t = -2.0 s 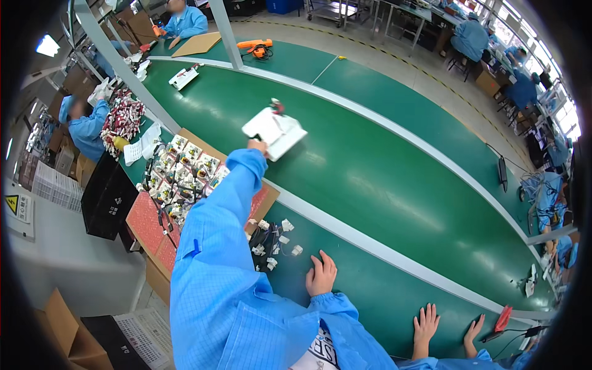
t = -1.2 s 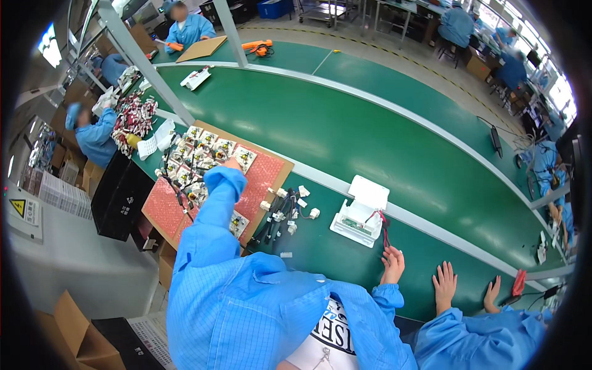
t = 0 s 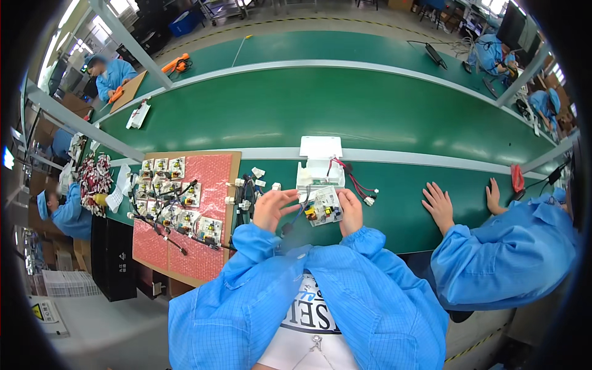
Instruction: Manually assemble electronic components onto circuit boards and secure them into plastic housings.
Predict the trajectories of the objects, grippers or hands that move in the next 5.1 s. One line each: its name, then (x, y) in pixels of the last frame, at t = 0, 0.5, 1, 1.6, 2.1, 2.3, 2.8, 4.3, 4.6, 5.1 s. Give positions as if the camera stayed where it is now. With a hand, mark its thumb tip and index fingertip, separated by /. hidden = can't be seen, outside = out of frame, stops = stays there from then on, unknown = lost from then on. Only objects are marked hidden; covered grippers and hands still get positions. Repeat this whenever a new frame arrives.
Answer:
white hinged plastic housing: (320, 164) (320, 164) (322, 173) (329, 204) (330, 205) (329, 205) (330, 205) (329, 192) stops
circuit board with cable: (323, 205) (299, 231) (289, 187) (295, 212) (296, 215) (298, 215) (303, 214) (328, 212) (330, 216) (331, 217)
left hand: (279, 193)/(288, 195) (275, 203)/(316, 209) (272, 163)/(304, 171) (285, 185)/(311, 200) (290, 189)/(309, 201) (291, 190)/(310, 201) (295, 190)/(313, 200) (315, 197)/(312, 194) (314, 201)/(313, 198) (319, 204)/(318, 198)
right hand: (340, 193)/(333, 190) (337, 175)/(338, 172) (327, 187)/(327, 194) (320, 212)/(322, 216) (319, 215)/(320, 219) (318, 214)/(320, 218) (321, 208)/(321, 213) (348, 230)/(346, 214) (346, 232)/(347, 219) (346, 232)/(348, 219)

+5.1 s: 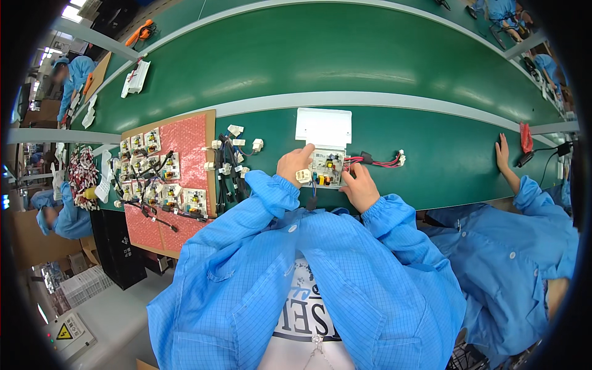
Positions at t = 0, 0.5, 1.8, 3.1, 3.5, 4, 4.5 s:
white hinged plastic housing: (324, 147) (322, 147) (320, 144) (316, 140) (314, 143) (306, 151) (311, 153)
circuit board with cable: (327, 168) (324, 169) (323, 166) (319, 163) (318, 165) (306, 173) (312, 176)
left hand: (310, 159)/(308, 151) (302, 170)/(311, 156) (320, 160)/(306, 154) (322, 158)/(309, 156) (323, 158)/(312, 149) (310, 169)/(304, 160) (309, 173)/(306, 163)
right hand: (344, 190)/(345, 174) (345, 188)/(343, 173) (346, 189)/(340, 165) (349, 190)/(336, 164) (347, 189)/(340, 165) (331, 190)/(315, 169) (325, 189)/(316, 173)

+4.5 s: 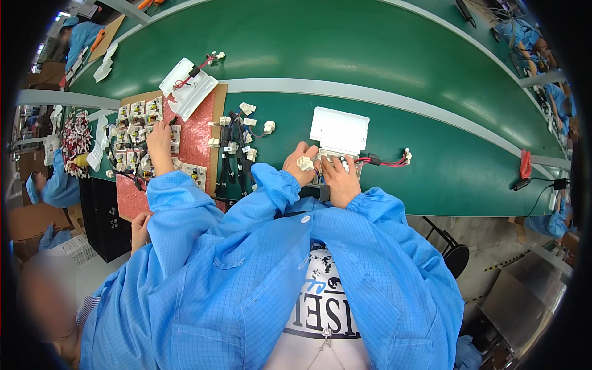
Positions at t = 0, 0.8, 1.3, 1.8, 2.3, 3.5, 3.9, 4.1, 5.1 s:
white hinged plastic housing: (337, 146) (348, 146) (349, 135) (346, 130) (352, 129) (426, 57) (426, 57) (426, 57) (450, 140)
circuit board with cable: (331, 168) (342, 166) (349, 161) (349, 157) (362, 144) (425, 63) (425, 63) (425, 63) (451, 151)
left hand: (317, 163)/(315, 152) (325, 154)/(317, 151) (336, 149)/(319, 146) (336, 144)/(317, 143) (351, 144)/(338, 137) (339, 148)/(338, 144) (352, 150)/(350, 145) (331, 150)/(325, 142) (332, 156)/(332, 154)
right hand: (331, 182)/(324, 164) (358, 181)/(365, 174) (370, 167)/(377, 157) (369, 161)/(374, 152) (386, 161)/(379, 156) (392, 146)/(390, 150) (352, 157)/(352, 163) (403, 104)/(414, 97) (457, 177)/(458, 166)

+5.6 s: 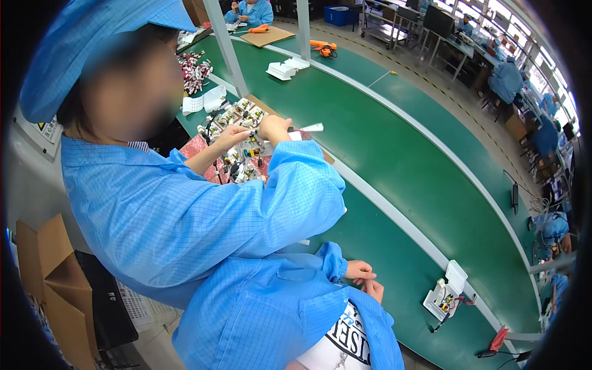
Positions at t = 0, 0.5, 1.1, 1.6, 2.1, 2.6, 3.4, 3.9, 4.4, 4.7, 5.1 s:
white hinged plastic housing: (298, 136) (298, 136) (298, 136) (298, 136) (298, 136) (298, 136) (298, 136) (353, 243) (352, 247) (352, 249) (362, 248)
circuit board with cable: (256, 145) (256, 145) (256, 145) (256, 145) (256, 145) (256, 145) (256, 145) (323, 233) (320, 227) (320, 235) (321, 239)
left hand: (376, 275)/(364, 281) (373, 279)/(360, 279) (344, 204)/(362, 215) (346, 220)/(356, 226) (347, 240)/(352, 244) (344, 236)/(351, 240) (316, 207)/(324, 212) (320, 212)/(326, 212) (313, 226)/(323, 221) (312, 225)/(325, 222) (314, 224)/(327, 227)
right hand: (366, 277)/(360, 287) (364, 277)/(360, 289) (376, 250)/(366, 255) (368, 257)/(362, 258) (369, 259)/(362, 259) (369, 260)/(362, 260) (389, 232)/(396, 220) (348, 245)/(352, 236) (339, 244)/(336, 247) (343, 244)/(336, 247) (348, 244)/(343, 249)

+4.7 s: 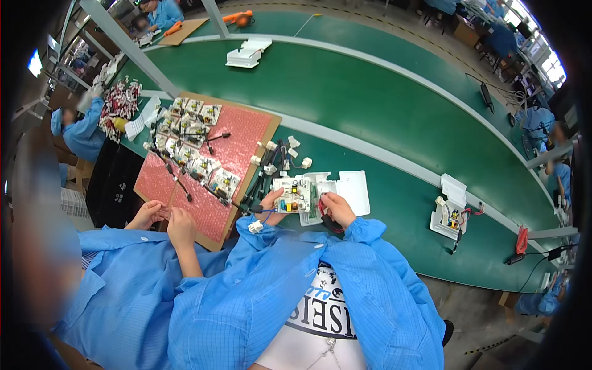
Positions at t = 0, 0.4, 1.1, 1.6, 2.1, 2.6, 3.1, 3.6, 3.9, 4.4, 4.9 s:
white hinged plastic housing: (333, 196) (344, 192) (340, 188) (343, 191) (344, 190) (348, 181) (373, 165) (360, 166) (364, 165) (369, 160) (366, 167)
circuit board with cable: (292, 195) (296, 198) (303, 187) (300, 196) (305, 198) (311, 196) (329, 179) (344, 169) (351, 170) (354, 177) (351, 193)
left hand: (282, 188)/(295, 180) (285, 186)/(299, 184) (293, 177)/(304, 176) (294, 186)/(300, 186) (300, 186)/(307, 188) (307, 183)/(315, 187) (323, 166)/(324, 165) (330, 150)/(328, 146) (340, 150)/(339, 146) (344, 162)/(344, 158) (337, 179)/(336, 176)
right hand: (322, 195)/(316, 200) (328, 193)/(324, 200) (322, 204)/(322, 209) (324, 199)/(325, 205) (323, 200)/(325, 206) (327, 196)/(329, 200) (369, 189)/(377, 181) (359, 202)/(357, 179) (362, 203)/(364, 181) (360, 207)/(364, 189) (360, 221)/(365, 200)

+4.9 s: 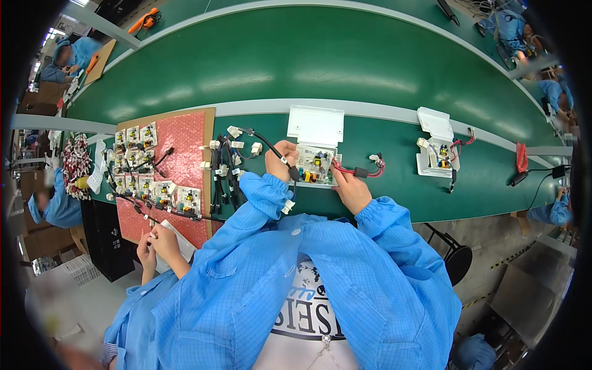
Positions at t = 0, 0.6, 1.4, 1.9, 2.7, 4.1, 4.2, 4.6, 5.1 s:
left hand: (296, 153)/(295, 150) (297, 157)/(296, 154) (296, 162)/(294, 153) (298, 169)/(298, 155) (297, 170)/(297, 156) (310, 159)/(304, 153) (308, 161)/(302, 153) (309, 160)/(303, 153) (312, 158)/(303, 150)

